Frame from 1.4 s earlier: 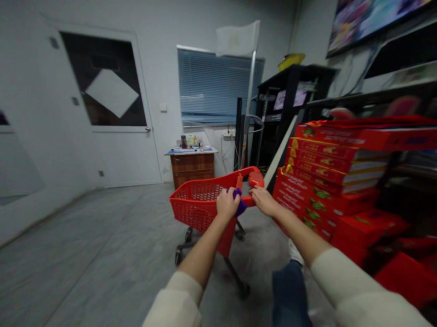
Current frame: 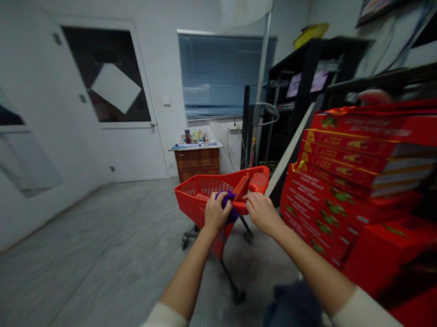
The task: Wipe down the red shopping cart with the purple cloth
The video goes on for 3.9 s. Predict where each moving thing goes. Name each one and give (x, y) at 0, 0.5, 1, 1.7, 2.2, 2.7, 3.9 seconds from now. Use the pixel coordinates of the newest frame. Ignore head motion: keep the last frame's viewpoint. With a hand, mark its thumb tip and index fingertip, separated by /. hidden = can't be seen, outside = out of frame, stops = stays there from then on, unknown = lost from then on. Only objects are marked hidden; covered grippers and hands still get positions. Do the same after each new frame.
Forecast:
red shopping cart: (218, 203) (223, 201) (226, 200) (233, 202) (236, 204) stops
purple cloth: (228, 205) (229, 205) (232, 205) (228, 206) (222, 203) (221, 194) (223, 188)
left hand: (228, 201)/(228, 194) (229, 198)/(231, 191) (233, 196)/(234, 194) (231, 196)/(229, 194) (231, 189)/(225, 187) (222, 186)/(217, 183) (227, 184)/(224, 179)
right hand: (246, 201)/(241, 200) (242, 202)/(238, 195) (246, 197)/(245, 188) (247, 191)/(244, 183) (247, 192)/(245, 183) (251, 194)/(249, 186) (254, 196)/(250, 194)

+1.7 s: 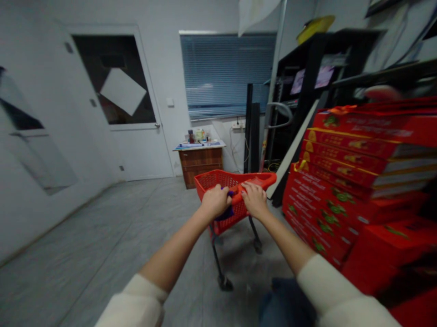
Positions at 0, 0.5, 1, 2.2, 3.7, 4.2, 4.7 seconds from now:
red shopping cart: (231, 202) (234, 204) (234, 203) (236, 203) (233, 199) (235, 201) (240, 202)
purple cloth: (226, 206) (220, 203) (220, 195) (222, 189) (227, 193) (221, 197) (230, 200)
left hand: (228, 197)/(228, 195) (229, 190)/(224, 187) (221, 187)/(217, 184) (226, 185)/(223, 180) (231, 190)/(232, 186) (223, 194)/(226, 189) (232, 196)/(230, 193)
right hand: (244, 192)/(242, 184) (245, 193)/(244, 184) (249, 195)/(247, 187) (251, 196)/(248, 195) unknown

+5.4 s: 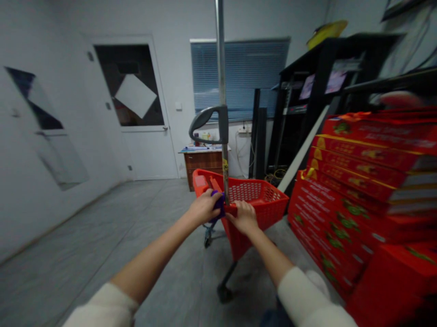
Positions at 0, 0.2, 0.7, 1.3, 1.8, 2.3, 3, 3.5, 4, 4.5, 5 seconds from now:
red shopping cart: (240, 209) (240, 210) (239, 213) (236, 213) (232, 215) (231, 216) (228, 216) (226, 217) (225, 215) stops
purple cloth: (218, 204) (211, 198) (217, 218) (219, 225) (217, 226) (215, 229) (209, 203) (218, 204) (216, 203) (221, 203) (225, 205)
left hand: (219, 209)/(221, 196) (212, 201)/(210, 191) (216, 226)/(222, 221) (221, 234)/(227, 228) (220, 234)/(226, 228) (219, 236)/(225, 230) (212, 215)/(212, 206) (221, 209)/(220, 204) (221, 204)/(217, 200) (225, 208)/(223, 205) (228, 209)/(226, 207)
right hand: (226, 213)/(234, 203) (227, 212)/(231, 201) (230, 222)/(225, 205) (239, 223)/(231, 207) (236, 226)/(226, 206) (238, 228)/(230, 207) (240, 233)/(235, 213) (251, 228)/(251, 214) (245, 232)/(247, 219) (254, 230)/(254, 222) (258, 231)/(257, 231)

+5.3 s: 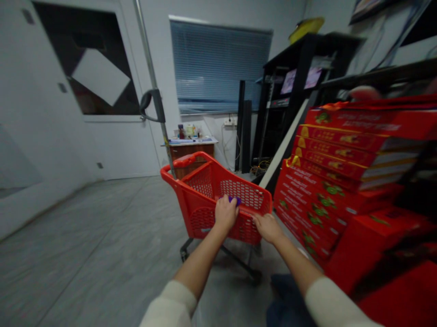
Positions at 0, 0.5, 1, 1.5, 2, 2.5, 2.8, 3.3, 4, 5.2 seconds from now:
red shopping cart: (217, 203) (215, 201) (216, 198) (217, 198) (216, 195) (218, 194) (220, 193) (220, 194) (221, 195) (223, 198)
purple cloth: (234, 202) (223, 200) (225, 201) (227, 205) (216, 201) (215, 202) (216, 210) (219, 211) (213, 214) (200, 216)
left hand: (236, 207)/(234, 203) (227, 205)/(225, 201) (228, 207)/(227, 202) (230, 209)/(229, 205) (217, 207)/(218, 201) (216, 208)/(217, 204) (217, 215)/(218, 209) (221, 215)/(219, 211) (215, 215)/(217, 209) (205, 212)/(205, 209)
right hand: (253, 216)/(254, 219) (247, 223)/(242, 218) (248, 224)/(246, 221) (242, 223)/(241, 221) (238, 218)/(239, 216) (233, 217)/(235, 216) (228, 218)/(231, 217) (228, 217)/(230, 217) (227, 218)/(230, 220) (223, 226)/(225, 222)

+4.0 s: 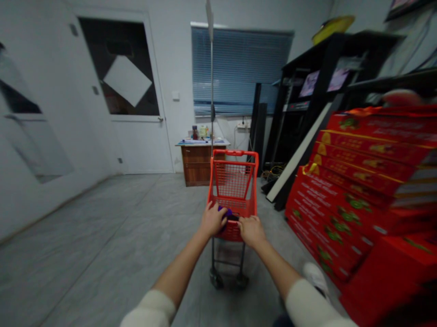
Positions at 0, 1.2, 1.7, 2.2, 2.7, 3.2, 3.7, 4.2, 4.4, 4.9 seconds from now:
red shopping cart: (232, 198) (234, 202) (237, 202) (239, 203) (242, 202) (240, 201) (241, 203) (239, 203) (239, 202) (241, 205)
purple cloth: (223, 216) (211, 217) (215, 221) (225, 226) (210, 224) (206, 228) (207, 231) (206, 231) (215, 241) (208, 215)
left hand: (226, 217)/(227, 212) (216, 214)/(216, 210) (218, 217)/(217, 213) (226, 222)/(225, 217) (213, 226)/(207, 219) (206, 226)/(200, 223) (202, 226)/(200, 221) (201, 225)/(199, 224) (210, 236)/(206, 234) (211, 216)/(212, 210)
right hand: (238, 222)/(240, 224) (233, 229)/(235, 226) (229, 231)/(230, 226) (237, 222)/(238, 215) (228, 221)/(234, 216) (219, 227)/(218, 230) (222, 230)/(221, 233) (224, 231)/(223, 234) (222, 230)/(221, 232) (222, 233)/(218, 228)

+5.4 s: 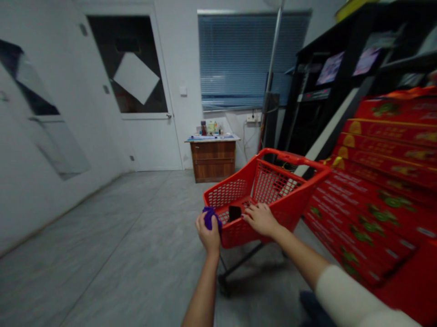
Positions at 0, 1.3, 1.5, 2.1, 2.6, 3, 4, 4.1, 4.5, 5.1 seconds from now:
red shopping cart: (261, 202) (269, 203) (269, 205) (268, 208) (268, 208) (267, 208) (264, 208) stops
purple cloth: (212, 219) (216, 213) (220, 207) (234, 223) (228, 226) (239, 204) (238, 213) (231, 211) (242, 219) (245, 220)
left hand: (212, 217)/(208, 212) (217, 213)/(218, 208) (226, 210)/(225, 205) (238, 229)/(242, 224) (234, 230)/(234, 224) (242, 209)/(241, 201) (244, 218)/(245, 212) (237, 215)/(237, 209) (245, 221)/(245, 215) (249, 220)/(246, 215)
right hand: (242, 214)/(244, 215) (249, 210)/(245, 206) (255, 208)/(253, 208) (254, 209)/(252, 210) (252, 209)/(250, 209) (254, 210)/(249, 207) (269, 206)/(263, 202) (269, 206)/(262, 201) (263, 207)/(259, 200) (265, 209)/(259, 200)

